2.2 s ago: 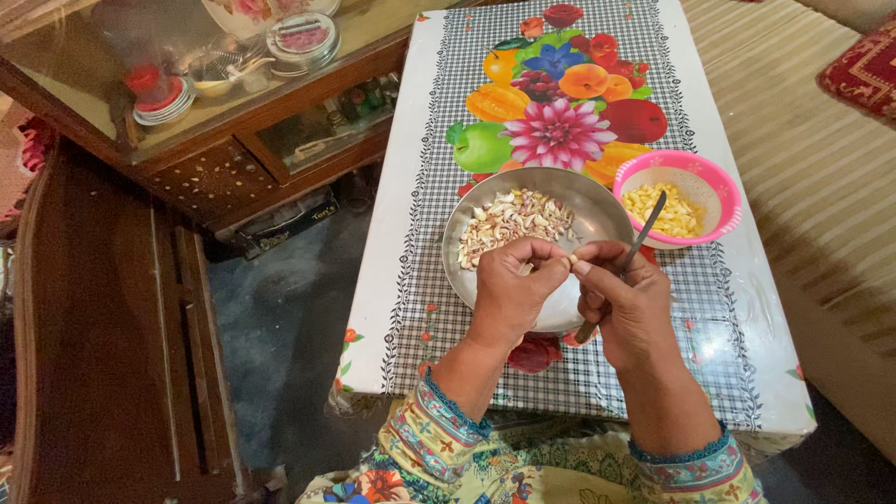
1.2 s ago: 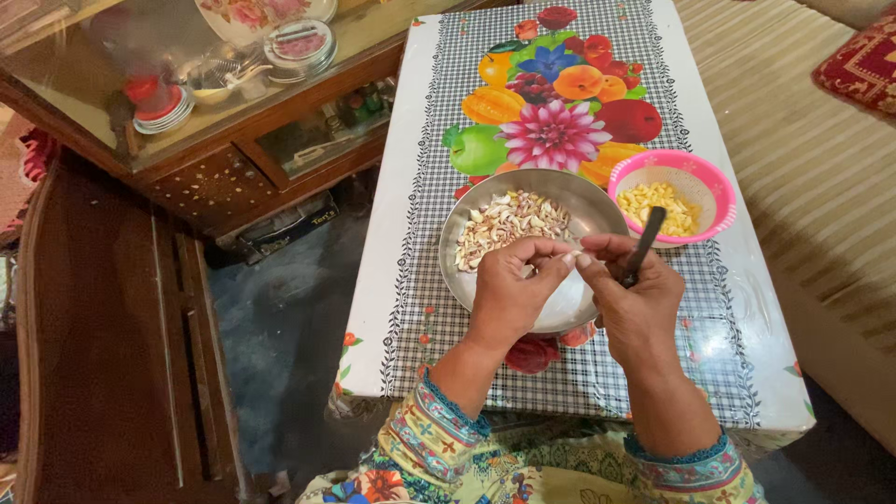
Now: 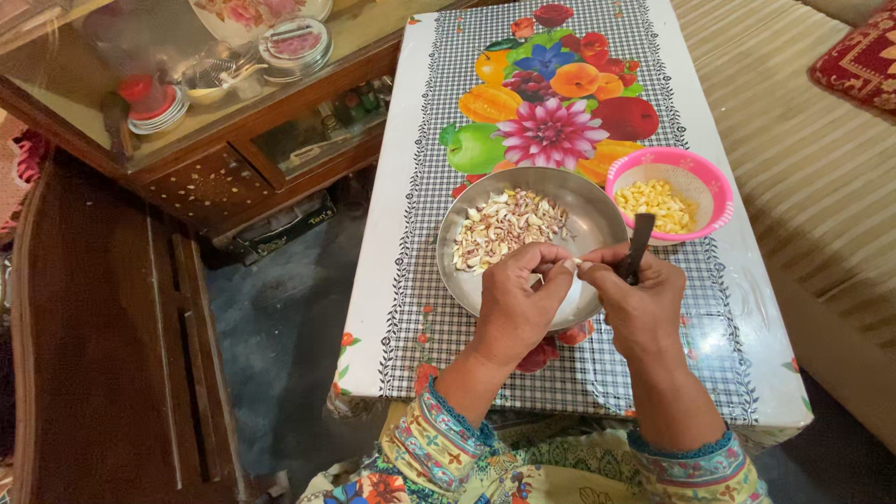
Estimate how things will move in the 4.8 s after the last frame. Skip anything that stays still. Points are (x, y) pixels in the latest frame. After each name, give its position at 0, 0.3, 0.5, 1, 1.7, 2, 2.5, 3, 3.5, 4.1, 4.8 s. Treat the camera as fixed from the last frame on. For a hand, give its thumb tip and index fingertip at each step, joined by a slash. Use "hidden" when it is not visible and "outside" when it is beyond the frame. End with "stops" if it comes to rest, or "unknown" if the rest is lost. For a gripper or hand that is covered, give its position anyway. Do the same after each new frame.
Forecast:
dark-bladed kitchen knife: (629, 266) (628, 266) (624, 264) (615, 266) (613, 267) (613, 266) (609, 272) (577, 277) (585, 283) (576, 259) (555, 270)
small pale garlic clove: (574, 263) (575, 262) (573, 260) (563, 273) (559, 267) (565, 278) (552, 271) hidden hidden hidden hidden
plump garlic clove: hidden hidden hidden hidden hidden hidden hidden hidden hidden (521, 262) (544, 255)
left hand: (570, 267)/(570, 261) (566, 260)/(568, 260) (565, 263)/(567, 252) (555, 257)/(565, 257) (543, 262)/(552, 270) (555, 277)/(563, 284) (542, 266)/(555, 275) (485, 237)/(491, 269) (530, 255)/(536, 293) (462, 235)/(527, 236) (493, 253)/(532, 246)
right hand: (587, 266)/(588, 259) (585, 271)/(586, 263) (588, 269)/(585, 261) (579, 275)/(576, 269) (568, 271)/(564, 260) (573, 278)/(572, 268) (565, 281)/(555, 255) (551, 282)/(556, 268) (547, 285)/(547, 274) (553, 268)/(560, 252) (535, 278)/(543, 257)

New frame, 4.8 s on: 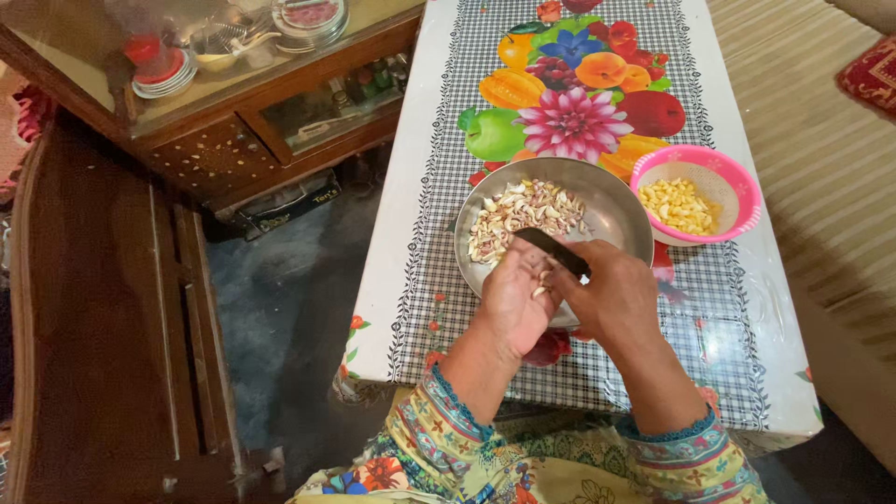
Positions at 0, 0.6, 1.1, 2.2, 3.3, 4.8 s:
dark-bladed kitchen knife: (577, 265) (636, 257) (597, 248) (597, 264) (603, 260) (628, 250)
plump garlic clove: (566, 249) (589, 244) (568, 254) (573, 268) (537, 230) (582, 260)
left hand: (512, 244)/(552, 239) (580, 244)/(585, 243) (555, 258)/(567, 252) (567, 267)/(572, 264) (534, 233)/(537, 223) (567, 248)/(575, 260)
right hand: (556, 272)/(564, 251) (603, 254)/(605, 243) (609, 257)/(599, 244) (582, 273)/(603, 293) (589, 280)/(592, 257) (600, 261)/(593, 250)

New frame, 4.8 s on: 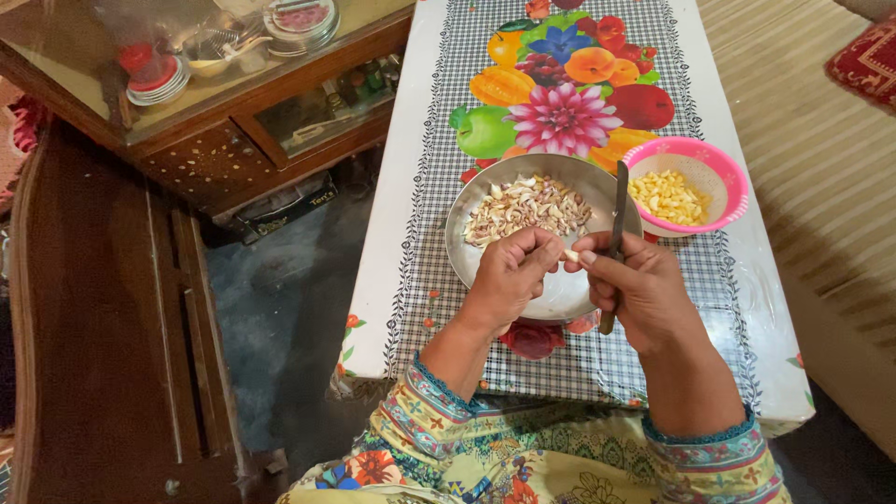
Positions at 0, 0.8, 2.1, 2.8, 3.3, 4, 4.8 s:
dark-bladed kitchen knife: (616, 244) (616, 245) (608, 253) (608, 250) (604, 249) (596, 258) (601, 253)
left hand: (556, 243)/(565, 255) (562, 258)/(568, 252) (556, 250)/(559, 247) (560, 250)/(563, 245) (545, 237)/(549, 234) (557, 254)/(559, 251) (552, 254)/(562, 250)
right hand: (588, 255)/(582, 245) (583, 258)/(582, 248) (572, 256)/(572, 243) (571, 255)/(575, 245) (572, 259)/(571, 248) (575, 262)/(583, 258) (572, 261)/(570, 261)

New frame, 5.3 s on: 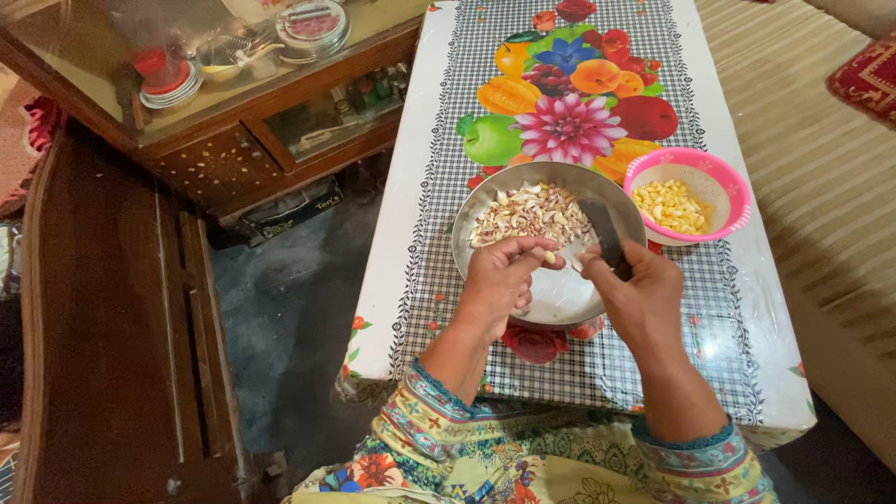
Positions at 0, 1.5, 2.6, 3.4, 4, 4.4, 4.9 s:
dark-bladed kitchen knife: (615, 255) (699, 193) (646, 246) (604, 246) (597, 265) (601, 264) (604, 265)
slender garlic clove: hidden (513, 260) (578, 249) (567, 246) (579, 269) (583, 269) (586, 271)
left hand: (542, 250)/(554, 247) (473, 219)/(533, 223) (565, 265)/(573, 250) (554, 244)/(561, 249) (568, 264)/(571, 268) (573, 260)/(575, 270) (581, 263)/(582, 273)
right hand: (588, 256)/(589, 251) (665, 211)/(679, 197) (609, 254)/(608, 244) (613, 260)/(596, 252) (582, 279)/(589, 269) (588, 276)/(596, 285) (591, 274)/(604, 281)

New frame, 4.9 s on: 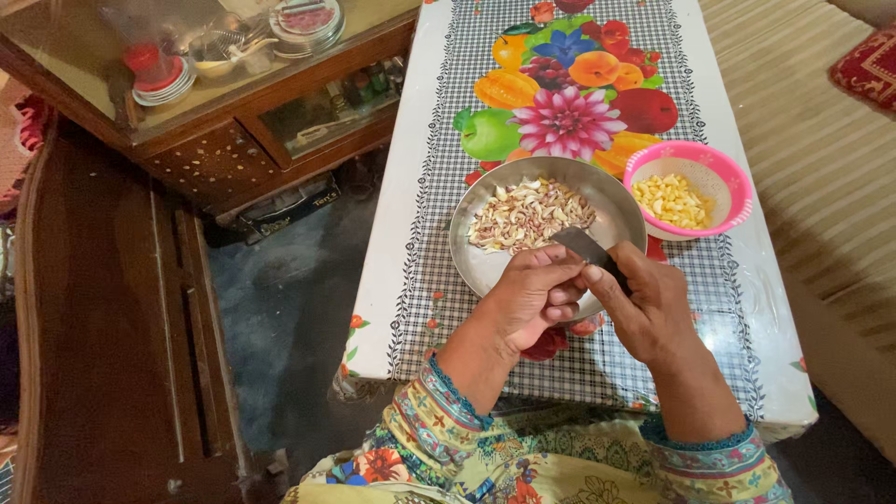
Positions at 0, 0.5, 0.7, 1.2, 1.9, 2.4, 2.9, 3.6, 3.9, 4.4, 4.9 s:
dark-bladed kitchen knife: (602, 260) (597, 243) (575, 247) (595, 241) (609, 236) (606, 246) (603, 245) (608, 240) (610, 243) (672, 237) (673, 240)
slender garlic clove: (584, 267) (577, 252) (569, 248) (550, 241) (576, 252) (572, 254) (569, 256) (577, 257) (574, 243) hidden hidden
left hand: (579, 260)/(580, 269) (559, 251)/(570, 249) (548, 239)/(551, 242) (536, 238)/(545, 237) (572, 257)/(571, 248) (570, 259)/(568, 253) (562, 258)/(566, 255) (562, 257)/(563, 252) (558, 235)/(553, 239) (523, 244)/(511, 255) (518, 231)/(524, 232)
right hand: (589, 270)/(602, 276) (588, 259)/(596, 254) (560, 258)/(582, 251) (571, 259)/(575, 239) (587, 254)/(583, 244) (580, 261)/(579, 244) (580, 261)/(577, 249) (583, 257)/(581, 242) (583, 246)/(578, 231) (642, 241)/(637, 229) (643, 241)/(638, 233)

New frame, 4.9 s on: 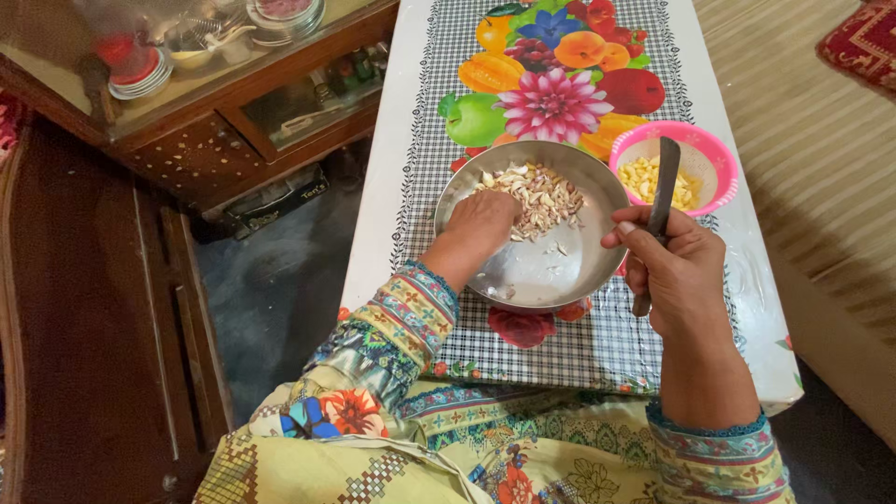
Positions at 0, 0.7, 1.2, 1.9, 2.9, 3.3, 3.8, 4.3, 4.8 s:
dark-bladed kitchen knife: (657, 224) (579, 232) (692, 153) (561, 231) (566, 222) (561, 228) (569, 227) (579, 217) (584, 221)
small garlic clove: hidden hidden (510, 237) (528, 245) (550, 227) (547, 234) (552, 230) (535, 219) (546, 224)
left hand: (506, 219)/(512, 220) (530, 221)/(536, 229) (489, 194)/(534, 201) (492, 190)/(555, 200) (536, 221)/(544, 220) (538, 229)/(537, 227) (536, 231)/(545, 229) (519, 214)/(527, 215) (543, 222)/(543, 224)
right hand: (627, 226)/(621, 218) (547, 246)/(555, 221) (660, 163)/(685, 163) (541, 241)/(548, 221) (563, 238)/(572, 219) (550, 242)/(570, 246) (557, 236)/(577, 244) (565, 232)/(580, 221) (555, 232)/(556, 223)

